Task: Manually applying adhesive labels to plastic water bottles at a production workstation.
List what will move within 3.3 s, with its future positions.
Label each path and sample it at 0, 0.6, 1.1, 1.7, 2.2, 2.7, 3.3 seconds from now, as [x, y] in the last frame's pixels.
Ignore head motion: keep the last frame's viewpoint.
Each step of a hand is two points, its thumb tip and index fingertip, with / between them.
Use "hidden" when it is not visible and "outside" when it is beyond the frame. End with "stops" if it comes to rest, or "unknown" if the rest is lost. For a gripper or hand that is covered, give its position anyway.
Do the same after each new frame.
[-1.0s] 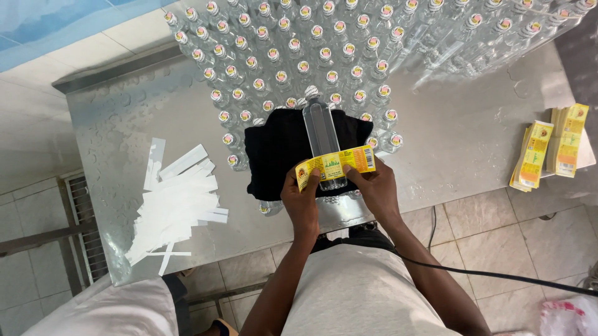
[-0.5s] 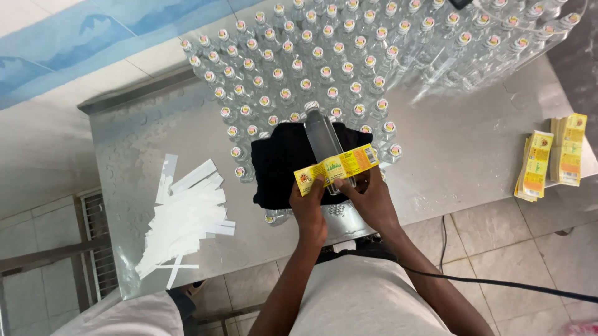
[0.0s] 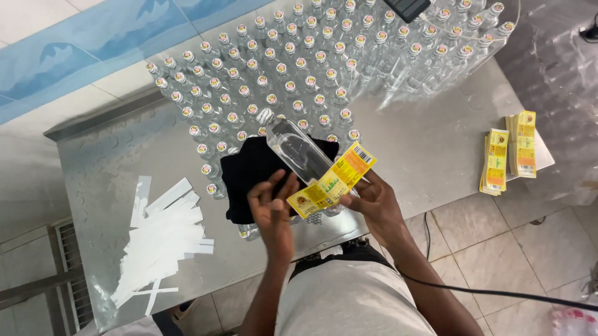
clear plastic water bottle: [302, 159] [338, 163] [366, 175] [364, 190] [281, 333] outside outside
yellow adhesive label: [333, 183] [374, 172] [400, 190] [324, 216] outside outside outside
left hand: [279, 197]/[267, 184] [336, 151]/[314, 146] [375, 158]/[350, 148] [355, 251]/[323, 233] outside/[246, 324] outside outside
right hand: [334, 200]/[342, 171] [373, 185]/[378, 158] [407, 184]/[384, 185] [344, 209]/[366, 171] outside/[271, 310] outside outside

